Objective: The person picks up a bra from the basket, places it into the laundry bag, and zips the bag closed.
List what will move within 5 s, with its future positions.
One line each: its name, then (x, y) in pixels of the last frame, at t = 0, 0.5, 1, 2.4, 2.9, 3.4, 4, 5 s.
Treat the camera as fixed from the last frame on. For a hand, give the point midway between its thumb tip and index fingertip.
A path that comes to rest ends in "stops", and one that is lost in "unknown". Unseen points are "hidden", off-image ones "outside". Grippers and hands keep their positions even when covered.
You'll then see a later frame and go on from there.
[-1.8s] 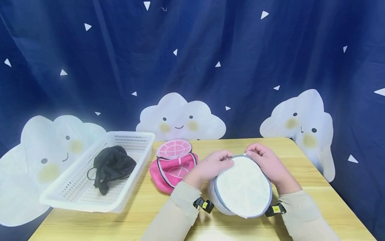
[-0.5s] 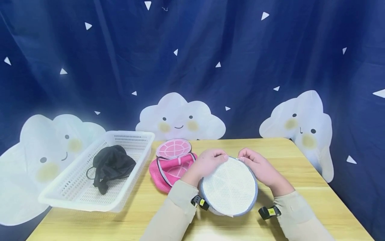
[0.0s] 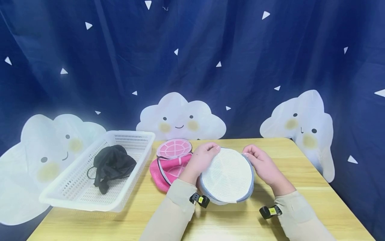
white mesh laundry bag: (227, 177) (225, 172) (221, 165) (231, 192) (226, 185) (224, 176) (238, 197) (225, 162)
left hand: (219, 149) (214, 145) (206, 140) (231, 162) (223, 155) (217, 150) (230, 169) (211, 140)

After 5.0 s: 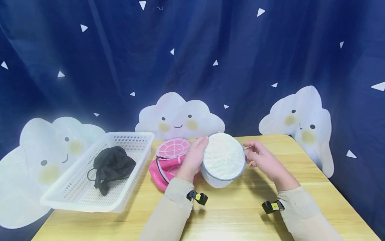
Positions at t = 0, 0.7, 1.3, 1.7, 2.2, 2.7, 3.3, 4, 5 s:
white mesh laundry bag: (224, 161) (241, 161) (240, 164) (237, 164) stops
black bra: (112, 167) (112, 167) (112, 167) (112, 167) (112, 167) (115, 168) (120, 167) (123, 169) (124, 149)
left hand: (209, 139) (222, 148) (221, 156) (217, 156) (166, 148) (119, 145) (121, 163) (125, 166) (123, 140)
right hand: (244, 149) (258, 143) (258, 147) (243, 143) (200, 154) (189, 155) (191, 160) stops

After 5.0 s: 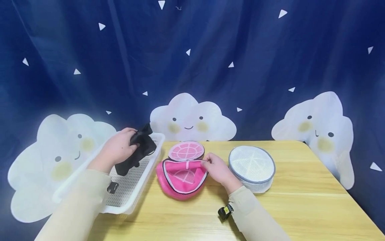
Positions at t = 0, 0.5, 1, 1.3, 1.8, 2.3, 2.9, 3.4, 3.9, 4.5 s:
pink mesh laundry bag: (183, 176) (183, 177) (185, 182) (186, 185) (184, 184) (187, 183) (187, 178) (189, 176) (195, 171) (193, 172)
black bra: (137, 149) (158, 147) (189, 152) (194, 159) (194, 168) (193, 173) (193, 167) stops
left hand: (135, 139) (158, 139) (183, 143) (188, 153) (189, 167) (188, 175) (189, 172) (188, 168) (182, 154) (173, 149)
right hand: (202, 164) (202, 165) (201, 164) (202, 164) (204, 163) (204, 157) (200, 153) (204, 152) (210, 148) (212, 147)

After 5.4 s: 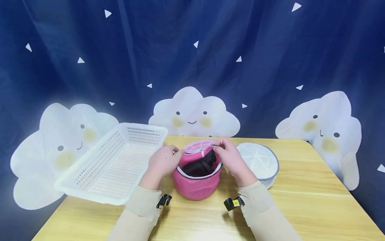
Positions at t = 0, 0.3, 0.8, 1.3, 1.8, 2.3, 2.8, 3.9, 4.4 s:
pink mesh laundry bag: (197, 173) (198, 173) (196, 174) (195, 174) (196, 177) (198, 180) stops
black bra: (199, 167) (200, 166) (200, 165) (199, 164) (198, 171) (198, 179) (199, 183) (199, 182) hidden
left hand: (180, 151) (181, 150) (175, 145) (182, 150) (182, 147) (183, 146) (184, 142) (185, 149) (184, 154)

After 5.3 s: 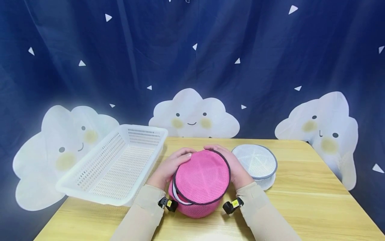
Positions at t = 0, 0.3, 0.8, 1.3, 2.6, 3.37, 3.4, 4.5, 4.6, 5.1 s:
pink mesh laundry bag: (200, 183) (202, 185) (200, 189) (198, 185) (202, 186) (199, 188) (199, 188) (196, 182) (196, 181) (198, 173)
left hand: (192, 154) (196, 159) (196, 161) (190, 155) (196, 155) (192, 156) (192, 156) (185, 152) (183, 151) (182, 147)
right hand: (207, 148) (207, 151) (204, 156) (211, 151) (212, 149) (209, 152) (209, 152) (212, 150) (213, 150) (217, 146)

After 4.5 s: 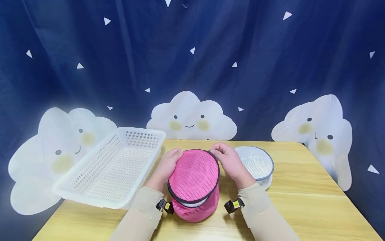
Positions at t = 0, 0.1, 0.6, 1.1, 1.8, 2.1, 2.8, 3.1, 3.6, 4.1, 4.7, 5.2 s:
pink mesh laundry bag: (194, 184) (194, 183) (195, 175) (203, 181) (199, 192) (199, 191) (198, 188) (198, 186) (196, 180) (194, 172) (201, 170) (204, 185)
left hand: (183, 154) (181, 152) (180, 149) (190, 158) (196, 164) (196, 162) (193, 160) (191, 158) (186, 154) (178, 149) (185, 149) (193, 159)
right hand: (210, 152) (210, 151) (215, 148) (215, 148) (203, 158) (204, 158) (206, 156) (207, 155) (210, 153) (213, 150) (218, 146) (209, 152)

